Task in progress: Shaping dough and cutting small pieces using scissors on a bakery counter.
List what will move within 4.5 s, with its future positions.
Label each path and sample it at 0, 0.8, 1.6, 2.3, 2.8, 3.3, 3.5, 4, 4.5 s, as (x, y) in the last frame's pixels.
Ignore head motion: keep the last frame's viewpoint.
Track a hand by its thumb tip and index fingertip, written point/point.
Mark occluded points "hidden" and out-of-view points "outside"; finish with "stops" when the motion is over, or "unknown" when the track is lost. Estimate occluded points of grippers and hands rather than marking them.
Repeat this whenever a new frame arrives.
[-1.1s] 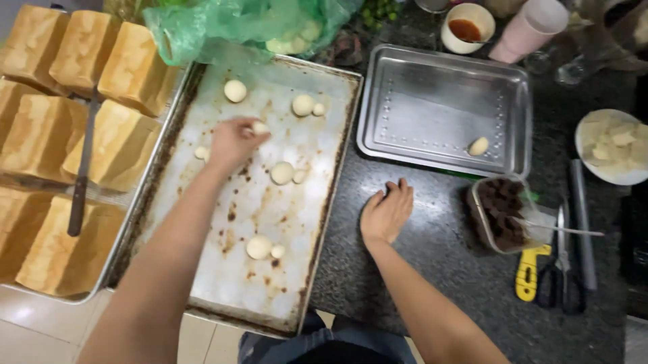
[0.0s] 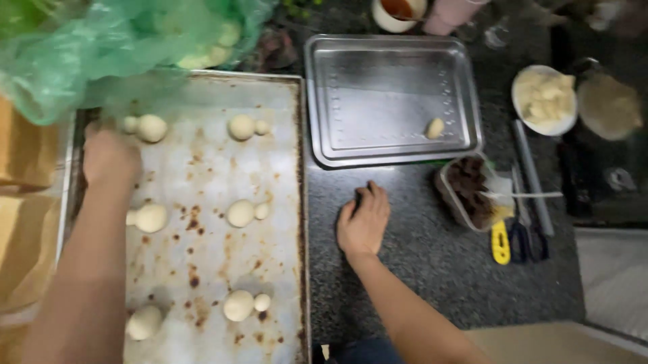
oval dough piece: (434, 128) (434, 128) (434, 128) (434, 138) (446, 151) (445, 267) (413, 315) outside outside
left hand: (126, 151)/(115, 129) (351, 305)/(343, 284) (472, 225)/(472, 211) (454, 145)/(443, 131) (473, 161)/(459, 145) (465, 261)/(471, 258) (440, 312)/(438, 312) outside outside
right hand: (351, 204)/(359, 192) (570, 156)/(558, 152) (594, 212)/(611, 202) (597, 204)/(616, 200) (609, 236)/(615, 230) (480, 284)/(472, 252) (439, 334)/(429, 305) outside outside

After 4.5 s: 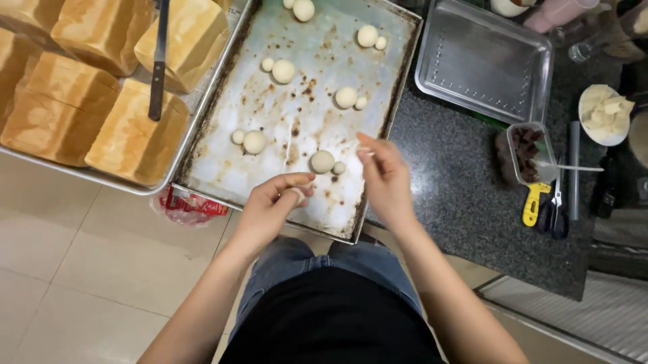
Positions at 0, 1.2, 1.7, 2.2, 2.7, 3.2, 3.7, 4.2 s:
oval dough piece: (297, 195) hidden (277, 217) (283, 214) (289, 210) (288, 211) (287, 211) (272, 189)
tiny dough bit: hidden (300, 184) (295, 188) (311, 172) (311, 180) (307, 171) (309, 180) (305, 170)
left hand: (301, 196)/(313, 179) (291, 183)/(294, 182) (286, 184)/(290, 174) (308, 172)/(304, 168) (305, 172)/(310, 166) (306, 175)/(302, 169) (303, 173)/(311, 172) (308, 179)/(301, 165)
right hand: (361, 153)/(358, 137) (298, 192)/(303, 184) (304, 187)/(297, 185) (319, 173)/(311, 169) (315, 181)/(308, 169) (319, 173)/(311, 170) (314, 177)/(304, 174) (321, 171)/(311, 174)

